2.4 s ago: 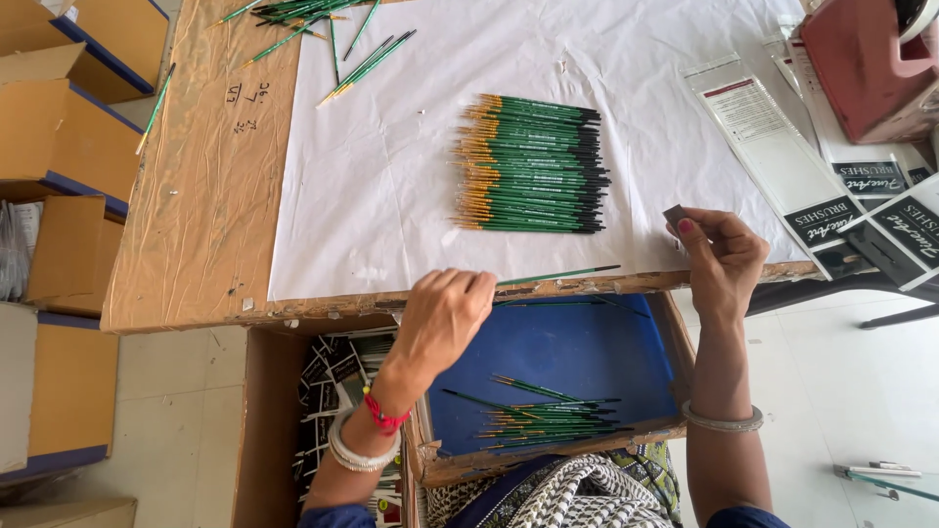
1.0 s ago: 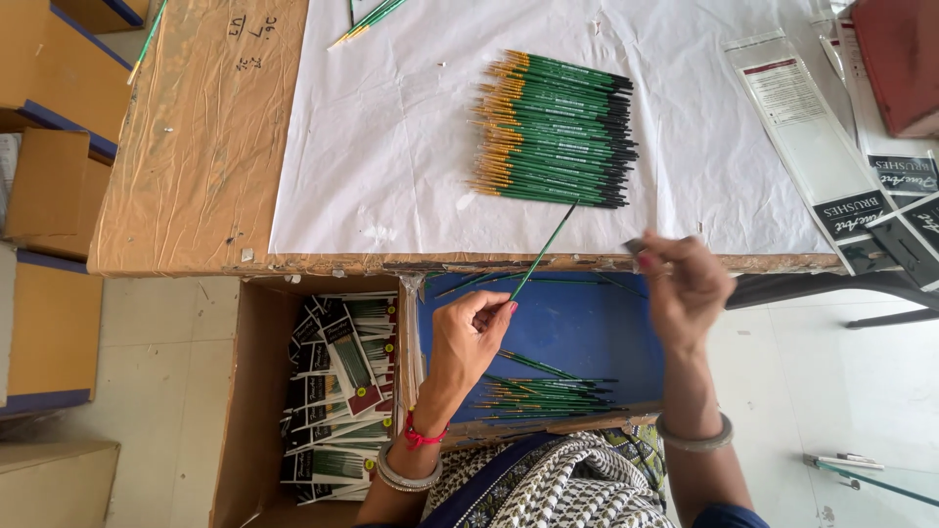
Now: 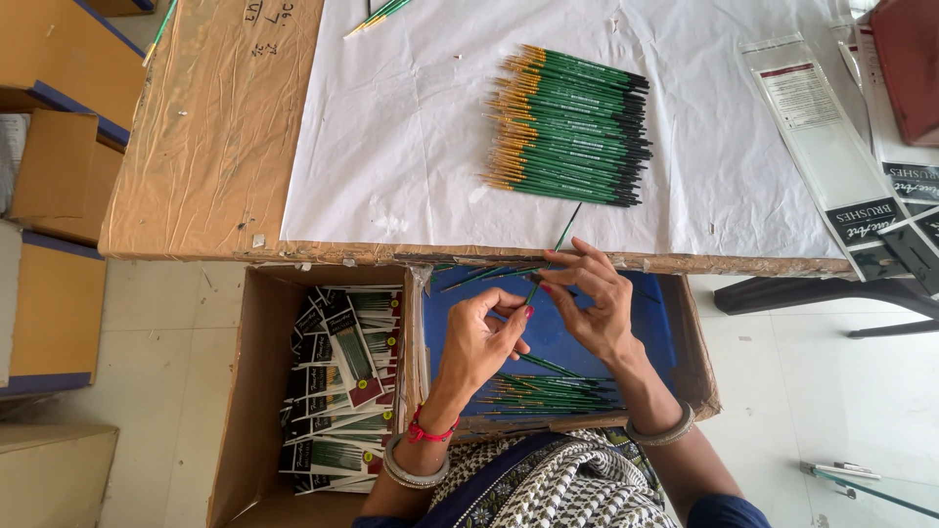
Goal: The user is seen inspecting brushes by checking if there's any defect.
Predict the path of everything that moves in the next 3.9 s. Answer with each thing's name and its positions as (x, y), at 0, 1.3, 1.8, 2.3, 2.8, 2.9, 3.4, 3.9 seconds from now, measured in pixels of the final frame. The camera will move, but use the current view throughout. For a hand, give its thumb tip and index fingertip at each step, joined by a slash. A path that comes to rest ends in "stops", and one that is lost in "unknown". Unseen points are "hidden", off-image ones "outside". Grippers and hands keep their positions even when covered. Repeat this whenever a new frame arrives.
right hand: (544, 282)/(544, 274) (554, 270)/(556, 259) (553, 271)/(553, 259) (554, 274)/(554, 264) (544, 294)/(540, 285) stops

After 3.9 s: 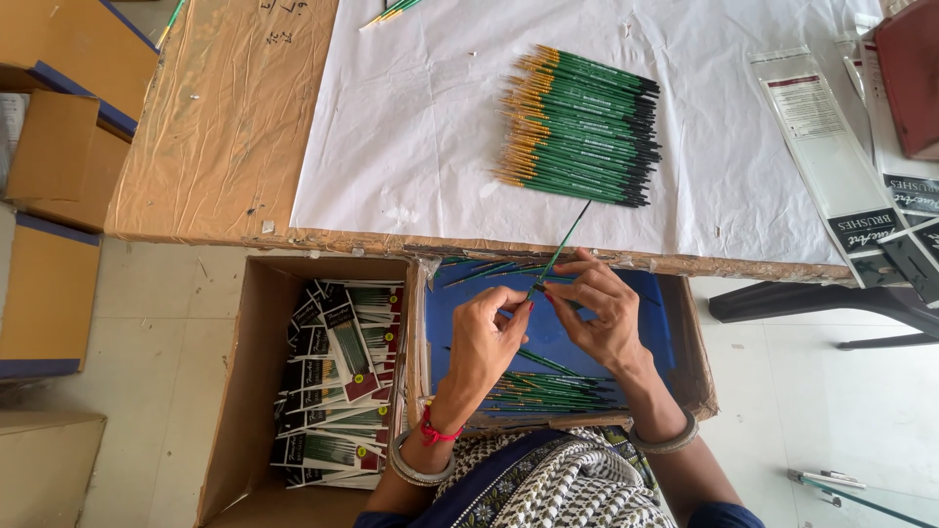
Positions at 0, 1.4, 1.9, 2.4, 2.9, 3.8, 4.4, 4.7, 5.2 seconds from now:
small dark blade: (540, 286) (717, 200) (729, 199) (629, 278) (588, 293) (556, 295) (538, 291) stops
green paintbrush: (552, 263) (566, 302) hidden hidden hidden hidden hidden hidden hidden
green paintbrush: hidden (563, 194) (565, 246) (557, 270) (555, 270) (549, 264) stops
left hand: (531, 305)/(527, 302) (511, 179)/(510, 179) (534, 262)/(531, 257) (531, 300)/(529, 297) (529, 304)/(524, 294) (527, 304)/(524, 301) stops
right hand: (551, 292)/(549, 282) (725, 201)/(730, 197) (735, 203)/(740, 199) (644, 281)/(650, 274) (596, 300)/(600, 292) (563, 300)/(567, 292) (546, 297)/(544, 292) stops

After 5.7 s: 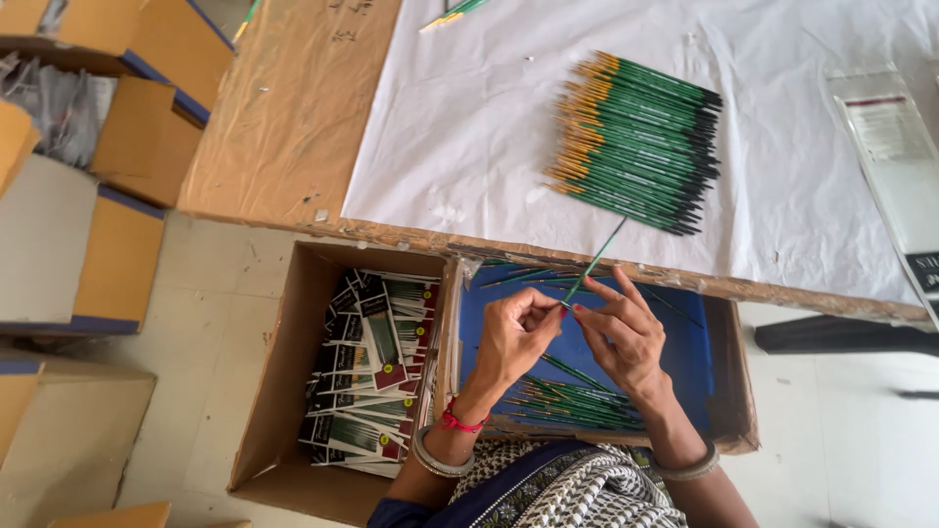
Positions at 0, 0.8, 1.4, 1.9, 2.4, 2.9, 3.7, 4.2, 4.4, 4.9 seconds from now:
small dark blade: (568, 307) (769, 245) (697, 280) (778, 221) (642, 286) (562, 270) (564, 260) (563, 267) (561, 259) (577, 240)
green paintbrush: hidden (610, 209) (616, 224) (589, 266) (578, 269) (568, 272) stops
left hand: (561, 309)/(558, 310) (567, 216)/(570, 206) (554, 208)/(559, 202) (542, 285)/(544, 274) (542, 305)/(539, 293) (547, 312)/(541, 312) stops
right hand: (578, 312)/(575, 309) (778, 241)/(777, 240) (712, 281)/(710, 270) (789, 232)/(793, 227) (650, 294)/(655, 285) (576, 274)/(570, 266) (576, 270)/(573, 257) (572, 272)/(571, 262) (573, 269)/(572, 258) (583, 251)/(582, 240)

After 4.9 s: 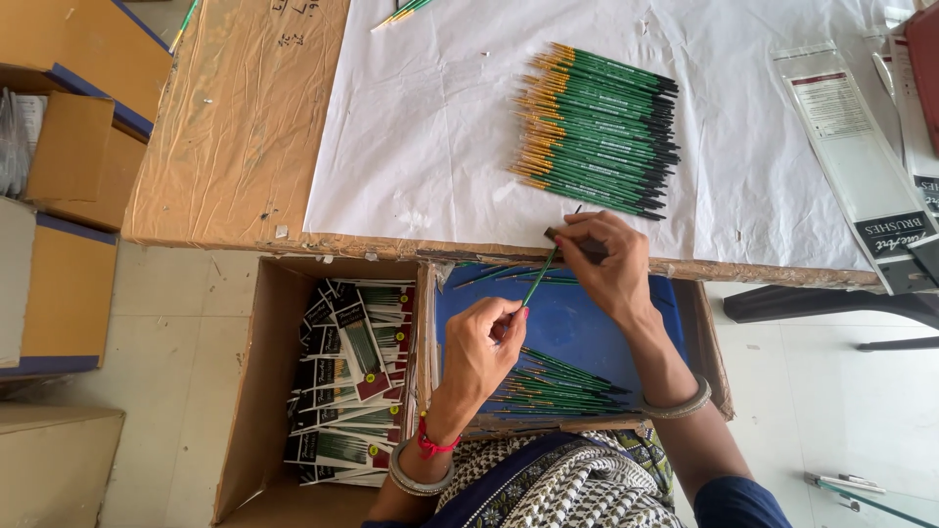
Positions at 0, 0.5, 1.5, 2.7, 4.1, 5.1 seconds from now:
small dark blade: (552, 235) (710, 201) (720, 211) (548, 282) (552, 262) (730, 201)
green paintbrush: hidden hidden (573, 213) (566, 277) (563, 280) (574, 309)
left hand: (526, 312)/(519, 310) (548, 303)/(549, 288) (534, 219)/(530, 222) (545, 308)/(542, 320) (543, 310)/(537, 321) (540, 195)/(536, 198)
right hand: (559, 245)/(557, 234) (710, 199)/(717, 185) (736, 199)/(735, 198) (561, 292)/(551, 278) (566, 269)/(559, 257) (737, 196)/(740, 187)

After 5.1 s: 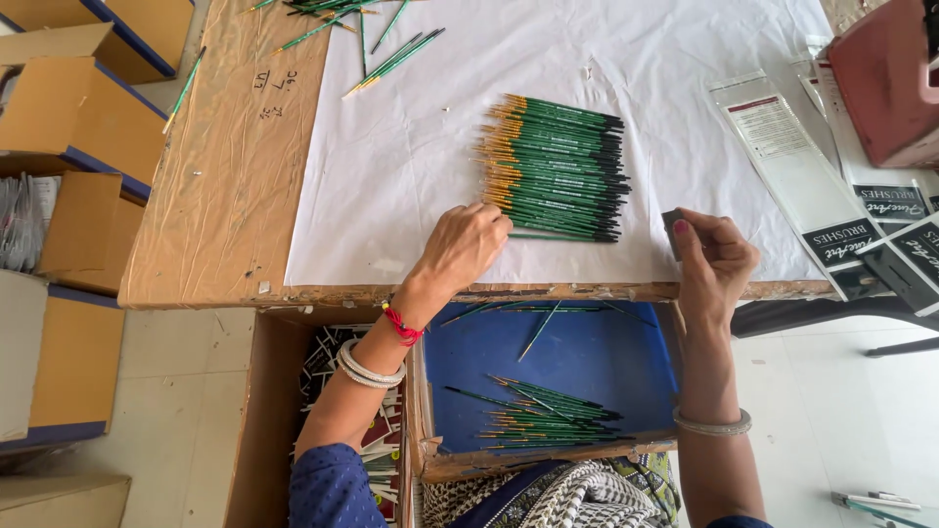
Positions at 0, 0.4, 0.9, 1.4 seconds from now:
small dark blade: (673, 229) (675, 248) (541, 305) (522, 312)
green paintbrush: (546, 230) (525, 293) (531, 313) (527, 313)
green paintbrush: (543, 238) (546, 274) stops
left hand: (499, 234)/(496, 237) (503, 315)/(498, 306) (517, 343)/(510, 339) (521, 349)/(511, 347)
right hand: (679, 223)/(682, 216) (681, 240)/(682, 232) (551, 310)/(547, 301) (532, 320)/(527, 308)

